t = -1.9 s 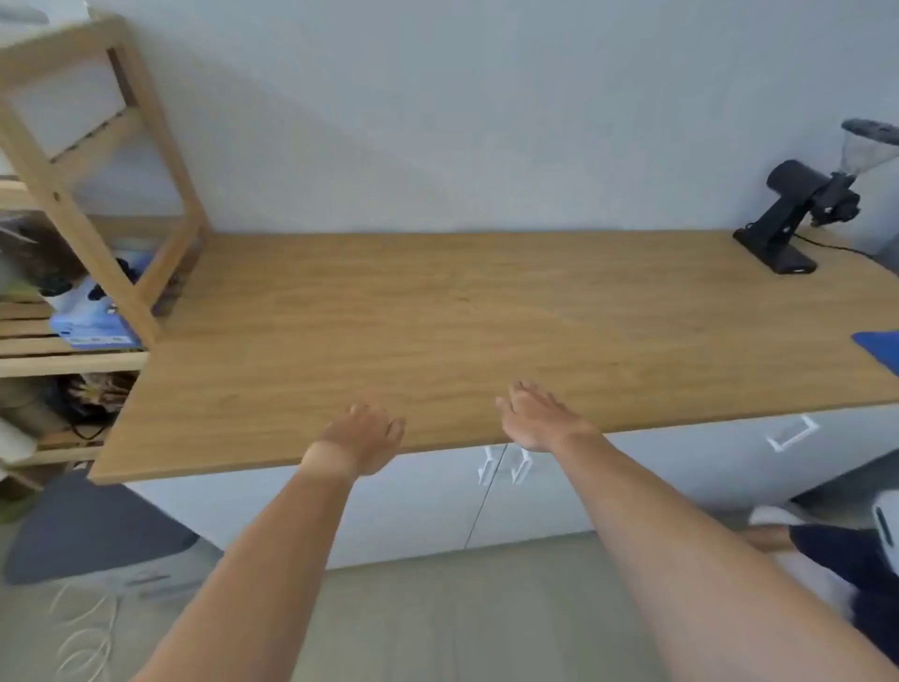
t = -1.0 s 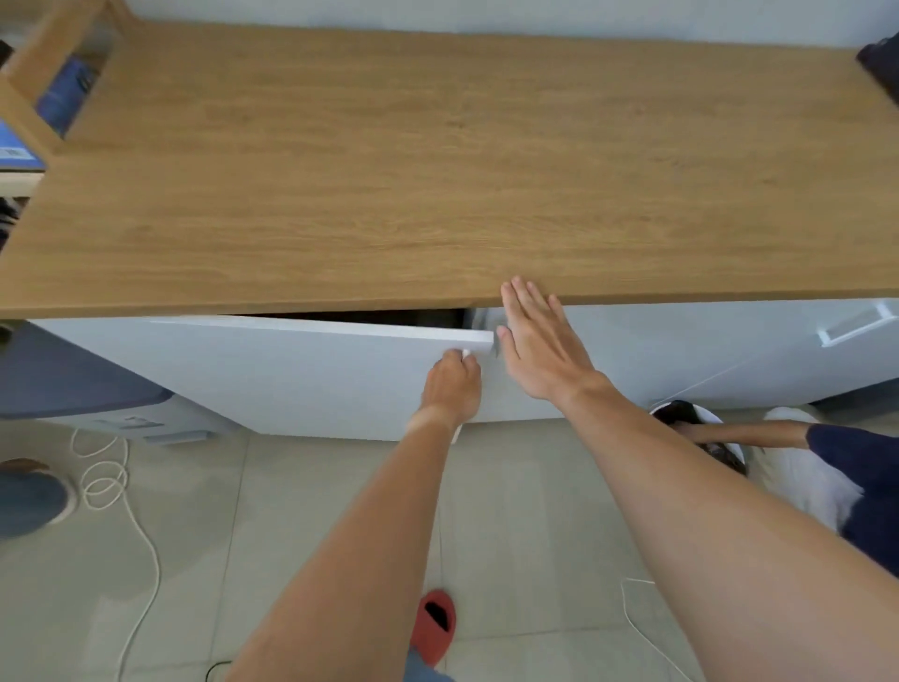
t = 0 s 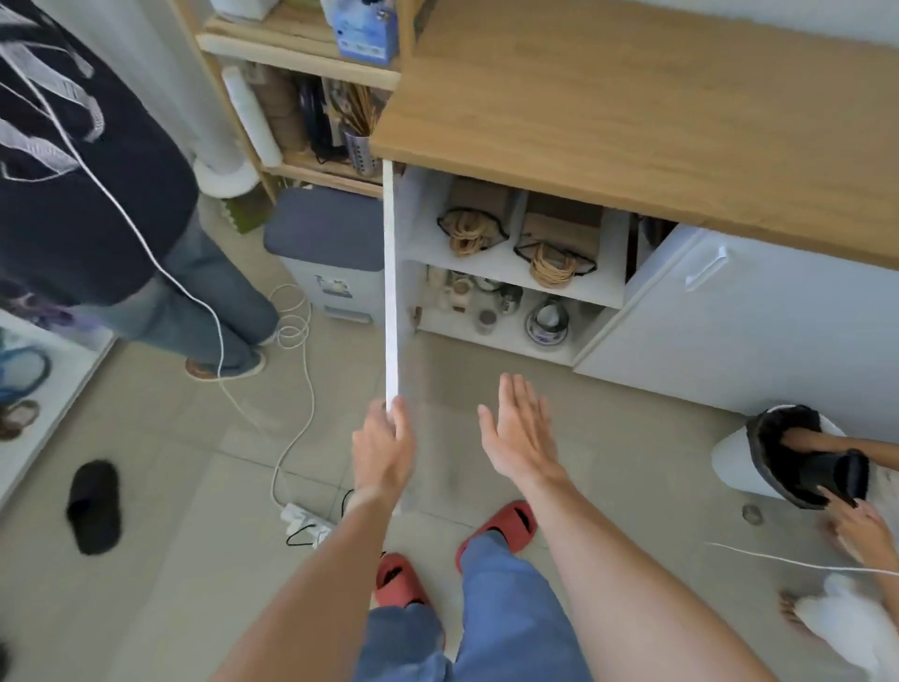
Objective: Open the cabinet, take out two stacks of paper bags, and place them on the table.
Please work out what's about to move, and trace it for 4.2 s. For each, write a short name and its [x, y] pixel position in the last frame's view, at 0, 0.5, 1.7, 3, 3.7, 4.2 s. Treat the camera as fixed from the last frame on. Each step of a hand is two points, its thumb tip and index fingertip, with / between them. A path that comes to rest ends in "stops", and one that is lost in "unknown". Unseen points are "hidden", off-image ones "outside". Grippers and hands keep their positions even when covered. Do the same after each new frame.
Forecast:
white cabinet door: [395, 309] [327, 334] [357, 247] stops
plastic-wrapped pack of small paper bags: [476, 211] [476, 211] [476, 213] [495, 204] [508, 103] [473, 121]
left hand: [389, 397]/[396, 422] [262, 390]/[265, 417] [452, 200]/[447, 215] [451, 188]/[435, 175] [492, 49]/[475, 62] [464, 76]/[462, 100]
right hand: [486, 404]/[509, 373] [407, 393]/[433, 356] [487, 203]/[510, 205] [491, 205]/[523, 197] [520, 46]/[535, 69] [559, 101]/[565, 129]

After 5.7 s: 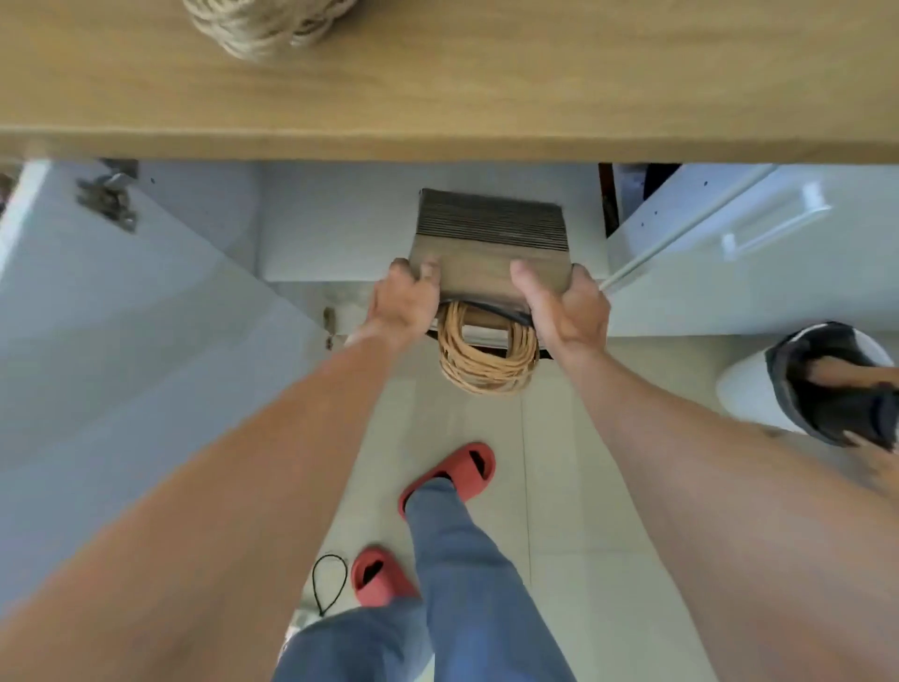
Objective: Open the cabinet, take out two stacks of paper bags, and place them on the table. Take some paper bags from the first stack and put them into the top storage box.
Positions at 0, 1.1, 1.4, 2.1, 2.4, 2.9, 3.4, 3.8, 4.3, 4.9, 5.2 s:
plastic-wrapped pack of small paper bags: [274, 17] [274, 17] [274, 17] outside outside outside outside outside outside outside outside
plastic-wrapped pack of wider paper bags: [492, 264] [659, 1] outside outside outside stops
left hand: [432, 253]/[417, 272] outside outside outside outside outside [224, 17]/outside outside [288, 49]/outside [275, 37]/[252, 31] [236, 95]/[276, 54]
right hand: [520, 259]/[544, 277] outside outside outside outside [332, 12]/outside outside outside outside outside outside

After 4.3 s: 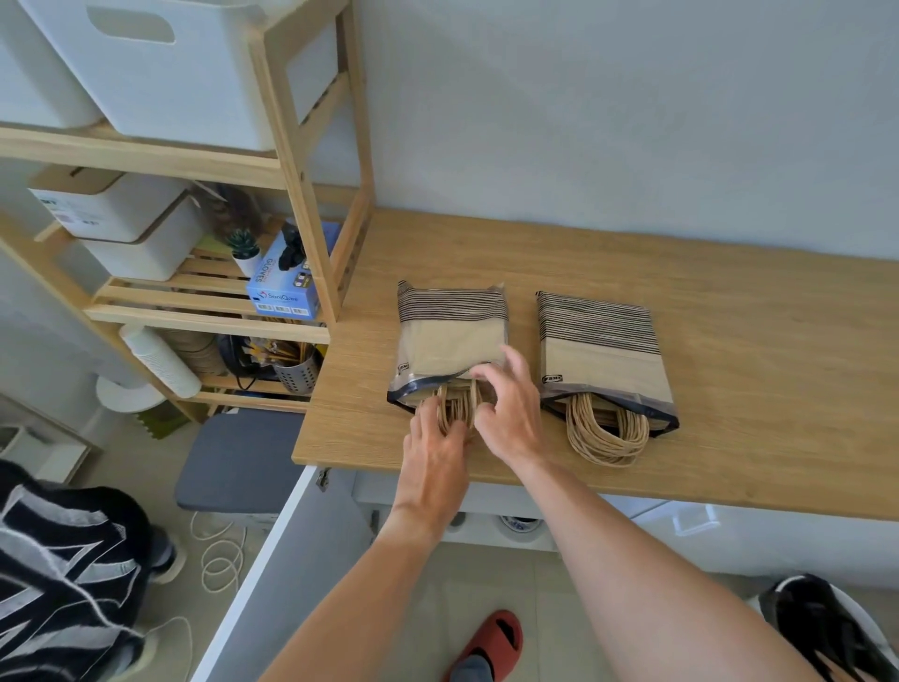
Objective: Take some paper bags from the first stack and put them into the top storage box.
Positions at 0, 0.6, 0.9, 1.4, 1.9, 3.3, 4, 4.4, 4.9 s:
plastic-wrapped pack of small paper bags: [451, 342] [444, 344] [450, 342] [445, 335] [438, 299] [428, 306] stops
bunch of small brown paper bags: hidden [448, 402] [447, 402] [429, 390] [404, 355] [478, 394] [468, 388] [469, 386] [459, 385]
left hand: [452, 454]/[455, 439] [452, 457]/[441, 450] [430, 473]/[450, 461] [420, 467]/[414, 459] [409, 435]/[398, 437] [458, 425]/[464, 421] [435, 389]/[457, 359] [466, 383]/[459, 361] [466, 387]/[458, 367]
right hand: [489, 411]/[467, 382] [457, 358]/[461, 344] [450, 360]/[502, 358] [468, 347]/[479, 358] [439, 322]/[433, 349] [474, 403]/[488, 393] [481, 360]/[478, 357] [468, 352]/[467, 350] [464, 339]/[471, 346]

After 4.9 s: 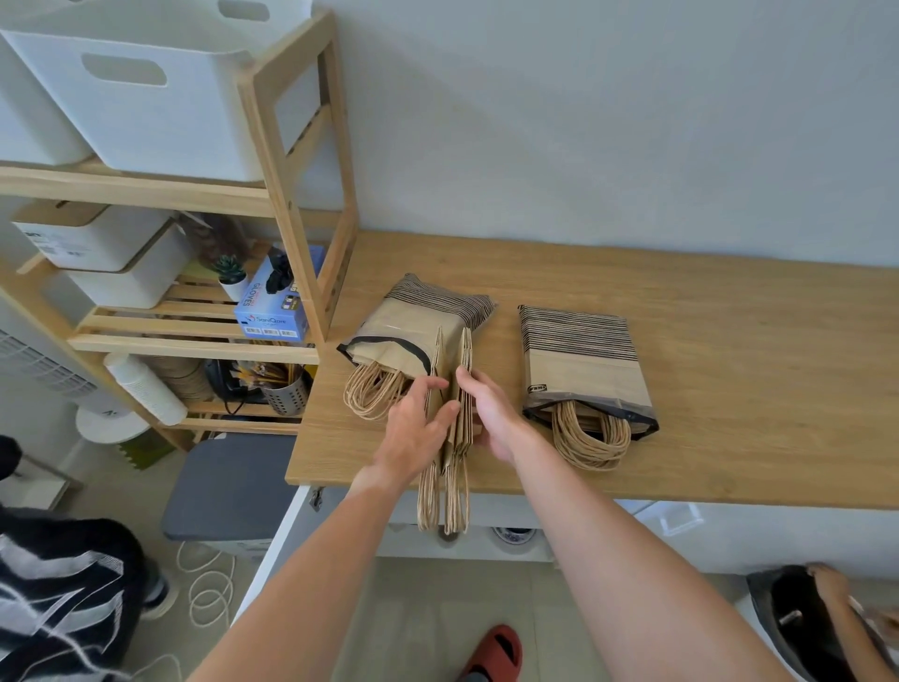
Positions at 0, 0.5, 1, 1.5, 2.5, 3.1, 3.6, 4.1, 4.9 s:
bunch of small brown paper bags: [448, 398] [452, 398] [465, 394] [480, 404] [470, 390] [499, 331] outside outside [13, 62]
left hand: [454, 400]/[447, 381] [462, 400]/[453, 380] [442, 429]/[457, 423] [442, 414]/[441, 390] [447, 380]/[436, 345] [482, 316]/[481, 288] [360, 27]/[385, 12] outside outside
right hand: [451, 353]/[458, 360] [462, 357]/[462, 362] [438, 388]/[469, 378] [494, 399]/[484, 404] [503, 335]/[482, 338] [504, 323]/[497, 304] [422, 15]/[429, 33] outside [30, 120]/[52, 109]

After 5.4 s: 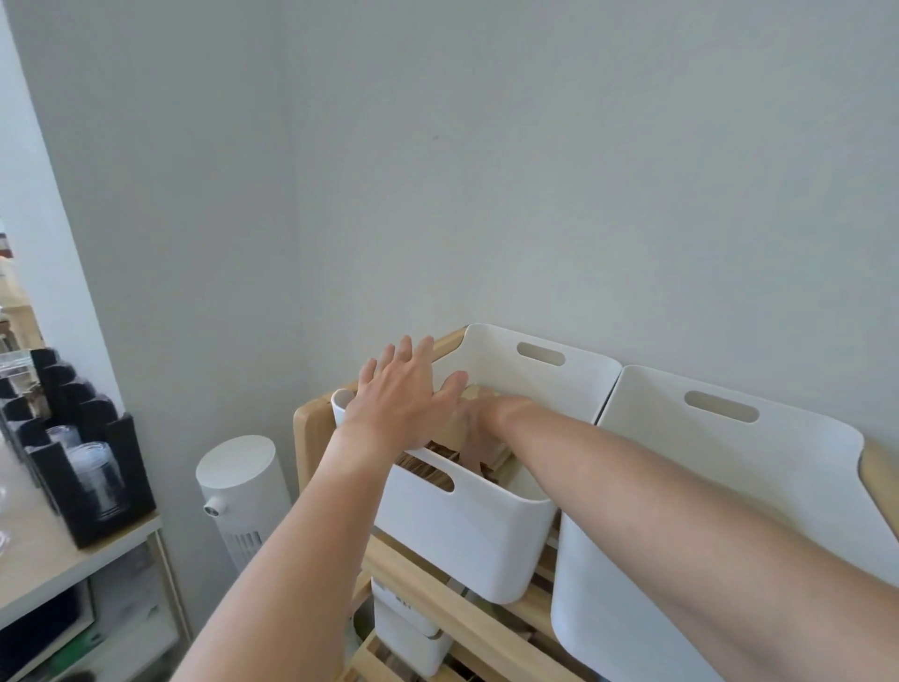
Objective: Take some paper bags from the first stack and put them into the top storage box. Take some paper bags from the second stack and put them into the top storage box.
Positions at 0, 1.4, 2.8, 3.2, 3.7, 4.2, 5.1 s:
left hand: [459, 370]/[433, 339] outside unknown
right hand: [467, 476]/[462, 409] outside unknown

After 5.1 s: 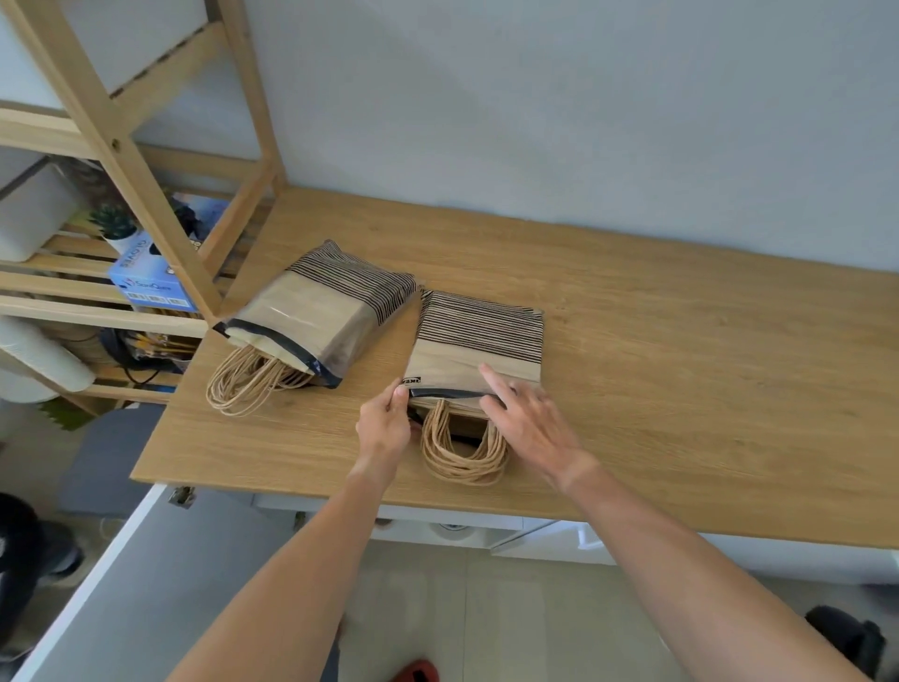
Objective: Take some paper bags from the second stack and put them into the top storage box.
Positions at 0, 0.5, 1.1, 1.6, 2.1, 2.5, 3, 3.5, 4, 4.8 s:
plastic-wrapped pack of wider paper bags: [476, 354] [481, 346] [512, 359] [517, 334] [521, 343] [511, 345] stops
bunch of wider brown paper bags: hidden [496, 405] [509, 427] [521, 395] [530, 452] [521, 462] [524, 517] [361, 393] [331, 391] [347, 396]
left hand: [402, 387]/[403, 379] [463, 389]/[452, 372] [466, 382]/[452, 390] [496, 373]/[472, 379] [521, 405]/[468, 403] [518, 448]/[472, 437] [510, 513]/[474, 487] [323, 403]/[325, 371] [316, 408]/[318, 376] [329, 375]/[358, 367]
right hand: [526, 428]/[501, 413] [564, 411]/[536, 396] [561, 438]/[542, 421] [573, 417]/[545, 379] [575, 521]/[547, 474] [565, 545]/[553, 472] [526, 618]/[548, 557] [359, 530]/[366, 428] [389, 432]/[400, 408] [343, 355]/[353, 334]

